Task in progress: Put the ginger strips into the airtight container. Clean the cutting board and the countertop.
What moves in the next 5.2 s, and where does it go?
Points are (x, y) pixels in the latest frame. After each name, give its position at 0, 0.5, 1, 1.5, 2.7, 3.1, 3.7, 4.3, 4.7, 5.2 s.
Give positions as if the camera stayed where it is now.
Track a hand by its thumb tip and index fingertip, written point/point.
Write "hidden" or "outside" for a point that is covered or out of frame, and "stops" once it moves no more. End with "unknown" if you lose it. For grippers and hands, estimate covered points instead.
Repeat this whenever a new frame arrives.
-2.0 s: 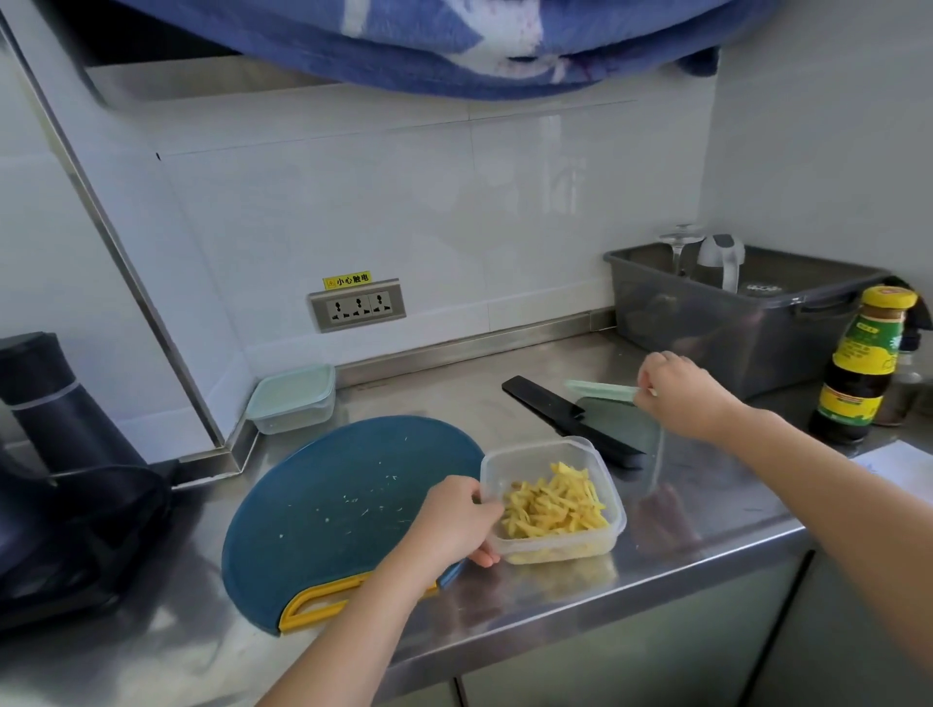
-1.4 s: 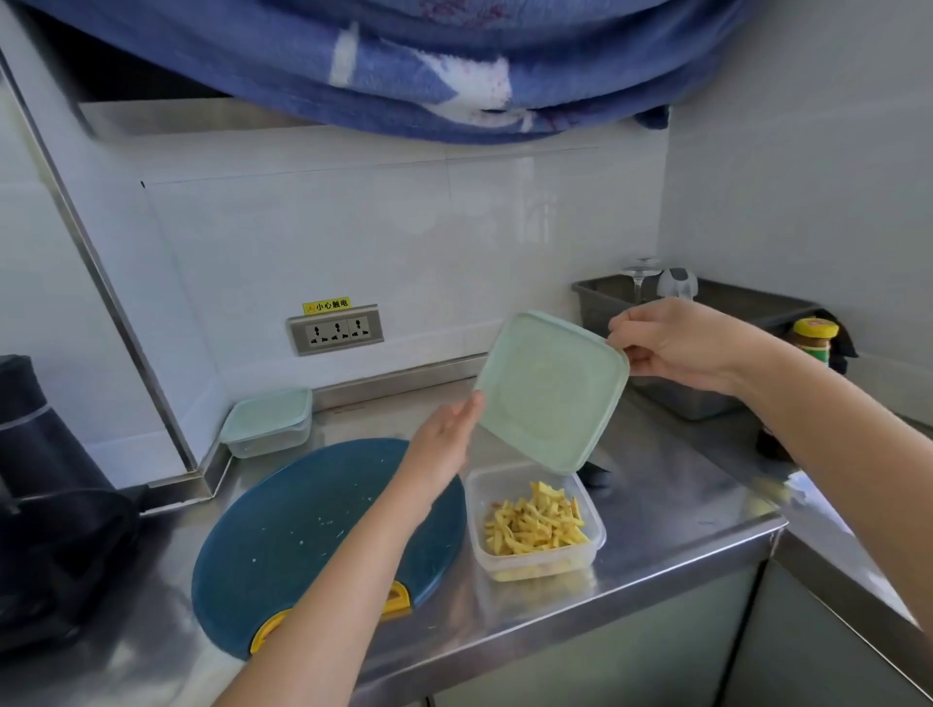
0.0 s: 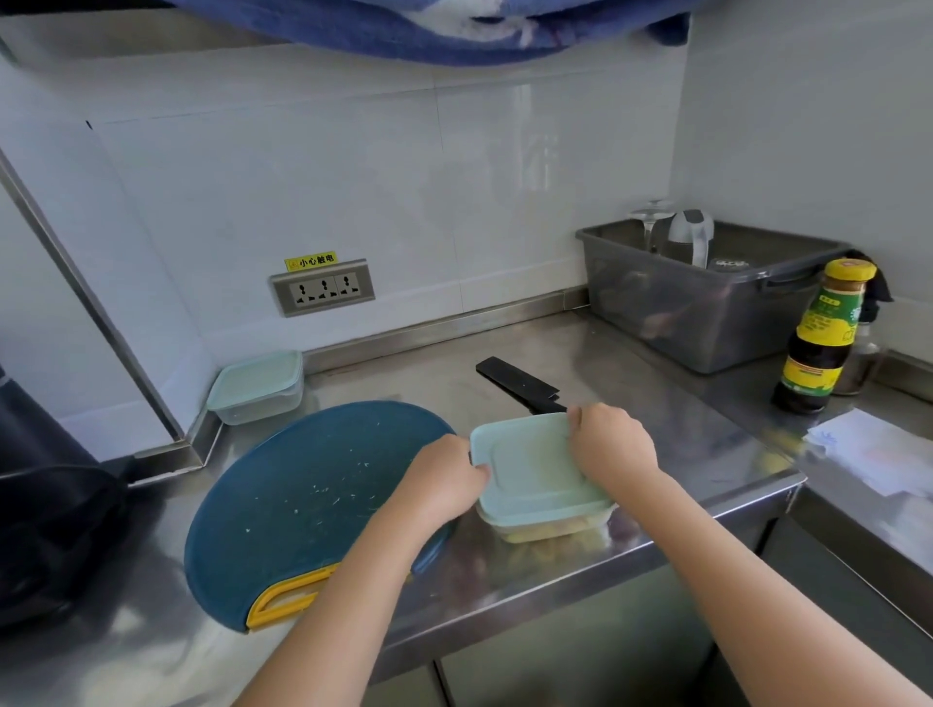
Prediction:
clear plastic container of ginger strips: (548, 513) (556, 525) (554, 531) (546, 531) (398, 383) (270, 357) (253, 375) stops
pale green container lid: (538, 468) (557, 474) (554, 481) (546, 478) (399, 368) (264, 329) (244, 350) stops
round blue cutting board with yellow handle: (321, 504) (321, 504) (321, 504) (321, 504) (321, 504) (321, 504) (321, 504) (322, 502) (332, 508) (399, 510)
left hand: (485, 460)/(482, 466) (554, 446)/(510, 402) (542, 435)/(521, 413) (531, 438)/(519, 416) (360, 373)/(356, 351) (238, 337)/(228, 346) (208, 350)/(207, 351) (260, 472)/(230, 493) (226, 455)/(240, 474) (282, 463)/(304, 477)
right hand: (593, 420)/(589, 440) (582, 416)/(582, 438) (576, 414)/(581, 443) (575, 435)/(564, 410) (451, 322)/(446, 321) (452, 406)/(446, 410) (435, 415)/(442, 410) (457, 447)/(455, 470) (501, 458)/(492, 473) (620, 443)/(602, 426)

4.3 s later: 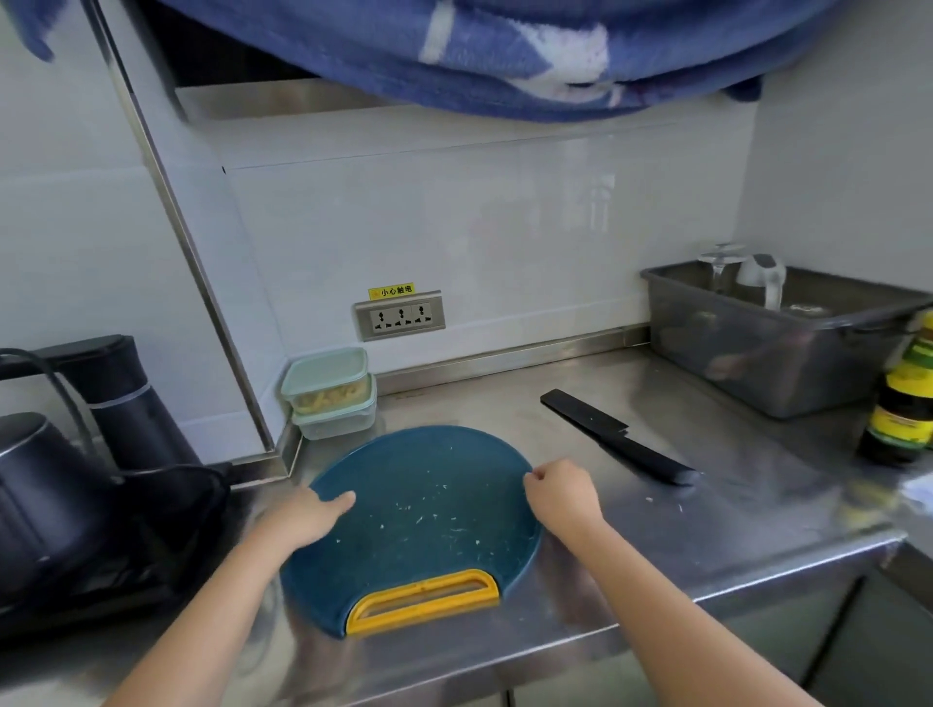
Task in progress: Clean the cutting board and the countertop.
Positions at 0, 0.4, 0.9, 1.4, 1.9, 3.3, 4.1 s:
round blue cutting board with yellow handle: (415, 519) (434, 524) (491, 532) (481, 525) (518, 550) outside outside
left hand: (351, 485)/(318, 504) (329, 466)/(336, 486) (377, 478)/(391, 493) (372, 480)/(384, 494) (396, 492)/(408, 505) (804, 701)/outside (855, 666)/outside
right hand: (536, 475)/(532, 498) (584, 489)/(574, 504) (708, 483)/(686, 465) (661, 497)/(621, 477) (731, 597)/(753, 621) outside outside

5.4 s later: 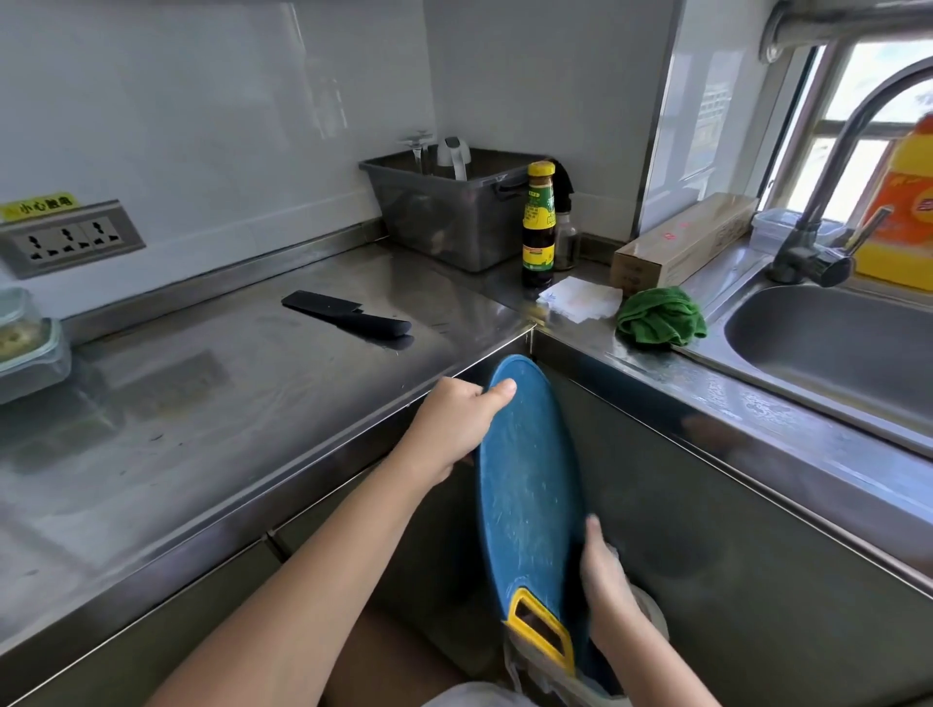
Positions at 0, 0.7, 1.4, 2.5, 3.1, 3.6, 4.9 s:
round blue cutting board with yellow handle: (531, 507) (391, 409) (310, 396) (138, 470) (85, 455) (88, 494) outside
green cleaning cloth: (660, 316) (660, 316) (681, 318) (395, 307) (354, 366) (356, 361) (152, 389)
left hand: (509, 382)/(471, 415) (242, 349)/(272, 366) (158, 408)/(179, 411) (6, 478)/outside (33, 525)/(49, 448) (57, 670)/(54, 561) outside
right hand: (583, 504)/(576, 515) (522, 363)/(510, 342) (601, 326)/(627, 294) (362, 255)/(384, 256) (332, 412)/(327, 369) (331, 402)/(331, 366) (112, 397)/(109, 374)

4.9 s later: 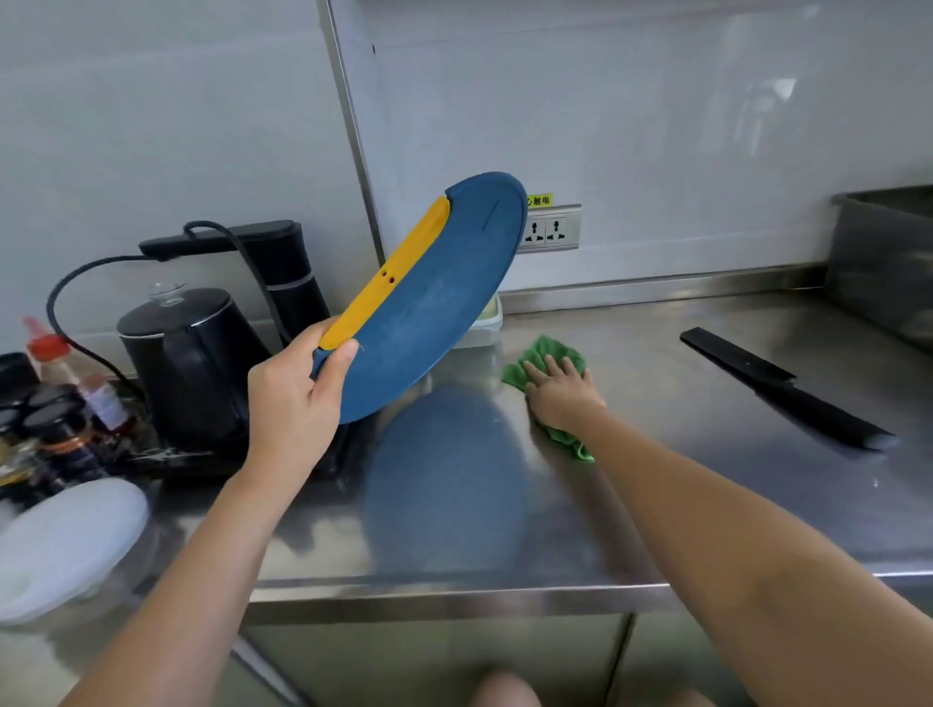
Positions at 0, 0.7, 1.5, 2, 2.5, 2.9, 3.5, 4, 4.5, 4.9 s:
round blue cutting board with yellow handle: (426, 303) (425, 306) (426, 307) (428, 323) (458, 340) (433, 327) (499, 352) (503, 444) (529, 475) (529, 475)
black kitchen knife: (778, 386) (778, 386) (778, 386) (778, 386) (778, 386) (778, 386) (778, 386) (778, 386) (800, 388) (750, 348)
green cleaning cloth: (548, 382) (357, 575) (417, 462) (572, 525) (559, 423) (551, 345) (635, 364) (738, 450) (771, 468) (763, 442)
left hand: (347, 339)/(350, 320) (353, 334)/(358, 314) (355, 340)/(358, 312) (369, 359)/(372, 333) (425, 388)/(460, 347) (414, 352)/(462, 320) (484, 398)/(491, 361) (497, 563)/(567, 515) (787, 399)/(815, 387) (802, 370)/(821, 354)
right hand: (532, 383)/(529, 358) (369, 602)/(332, 578) (392, 472)/(384, 435) (559, 484)/(512, 491) (564, 420)/(539, 397) (546, 339)/(538, 324) (630, 358)/(633, 339) (713, 456)/(690, 418) (788, 488)/(727, 450) (751, 453)/(700, 424)

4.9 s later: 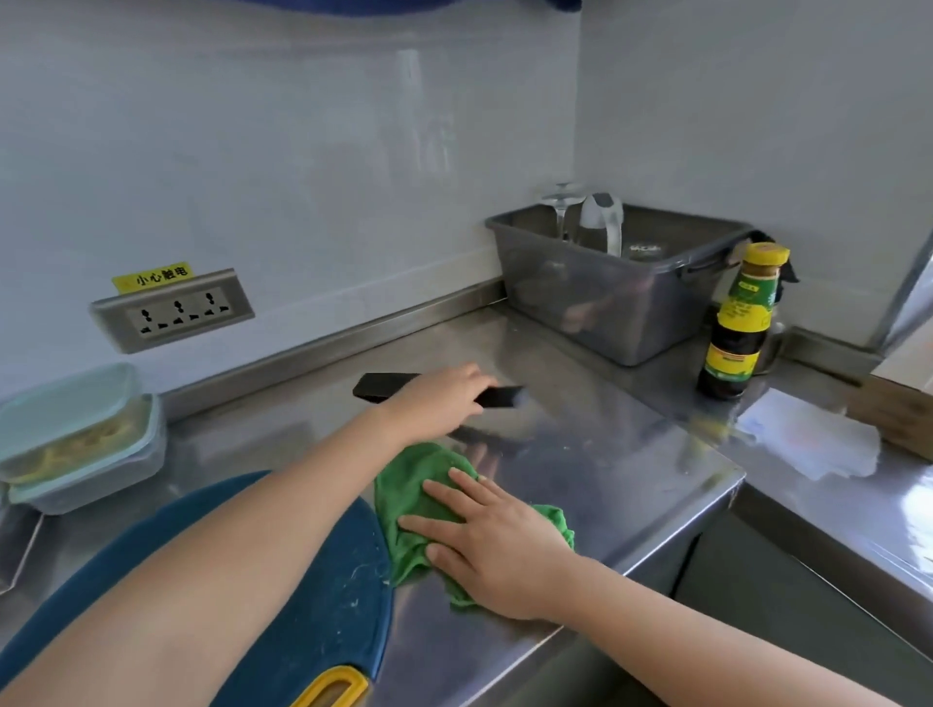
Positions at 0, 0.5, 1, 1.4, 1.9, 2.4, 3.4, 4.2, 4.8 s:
round blue cutting board with yellow handle: (255, 620) (255, 620) (255, 620) (287, 526) (271, 547) (278, 532) stops
black kitchen knife: (437, 392) (393, 349) (391, 367) (427, 384) stops
green cleaning cloth: (445, 513) (430, 408) (504, 401) (556, 440) (690, 457) outside outside outside outside
white paper towel: (809, 434) (809, 434) (809, 434) (809, 434) (809, 434) (809, 434) (809, 434) (818, 432) (706, 436)
left hand: (484, 401)/(497, 378) (435, 339)/(440, 315) (447, 366)/(443, 337) (464, 432)/(454, 425) (463, 495)/(459, 472) (592, 573)/(590, 534) (743, 449)/(741, 424) (763, 418)/(759, 417) (716, 497)/(719, 481)
right hand: (423, 546)/(393, 508) (409, 418)/(403, 394) (486, 404)/(495, 376) (539, 437)/(547, 406) (688, 468)/(688, 439) (732, 610)/(752, 610) (923, 446)/outside (927, 485)/outside (670, 409)/(641, 452)

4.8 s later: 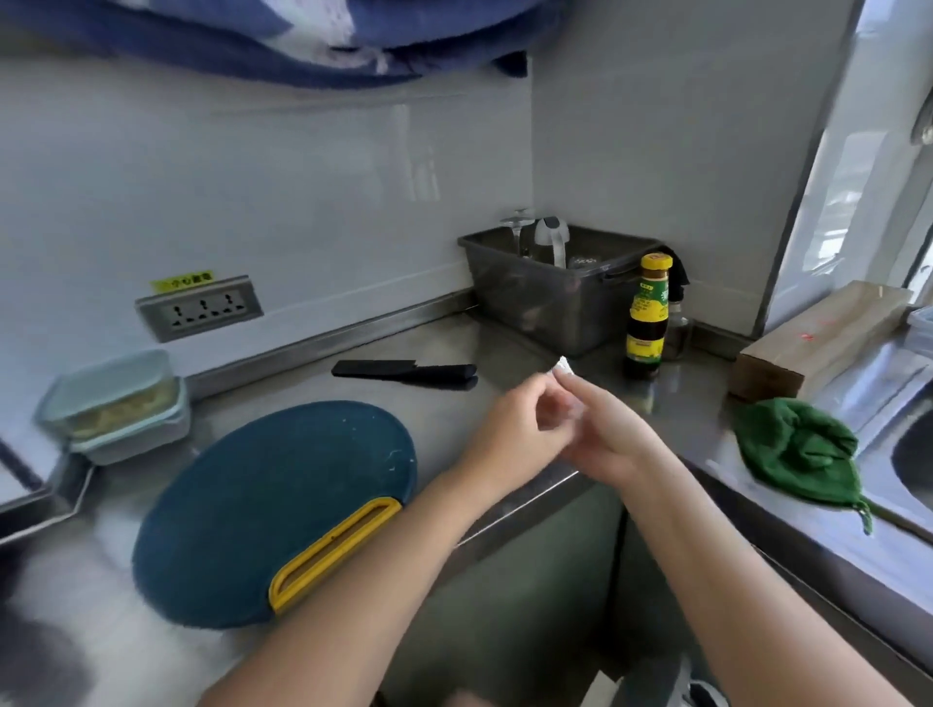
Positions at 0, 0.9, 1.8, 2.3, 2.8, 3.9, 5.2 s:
round blue cutting board with yellow handle: (273, 504) (309, 498) (328, 497) (343, 509) (355, 520) (357, 521) (365, 530)
white paper towel: (563, 376) (393, 458) (350, 395) (339, 501) (265, 659) (287, 613) (258, 472)
left hand: (575, 420)/(574, 407) (147, 635)/(163, 522) (154, 658)/(175, 533) (187, 661)/(190, 543) (234, 705)/(198, 583) outside/(207, 551) (213, 685)/(184, 553)
right hand: (553, 367)/(533, 397) (363, 475)/(375, 438) (372, 392)/(365, 431) (315, 527)/(315, 499) (288, 644)/(326, 685) (278, 629)/(274, 662) (268, 468)/(247, 457)

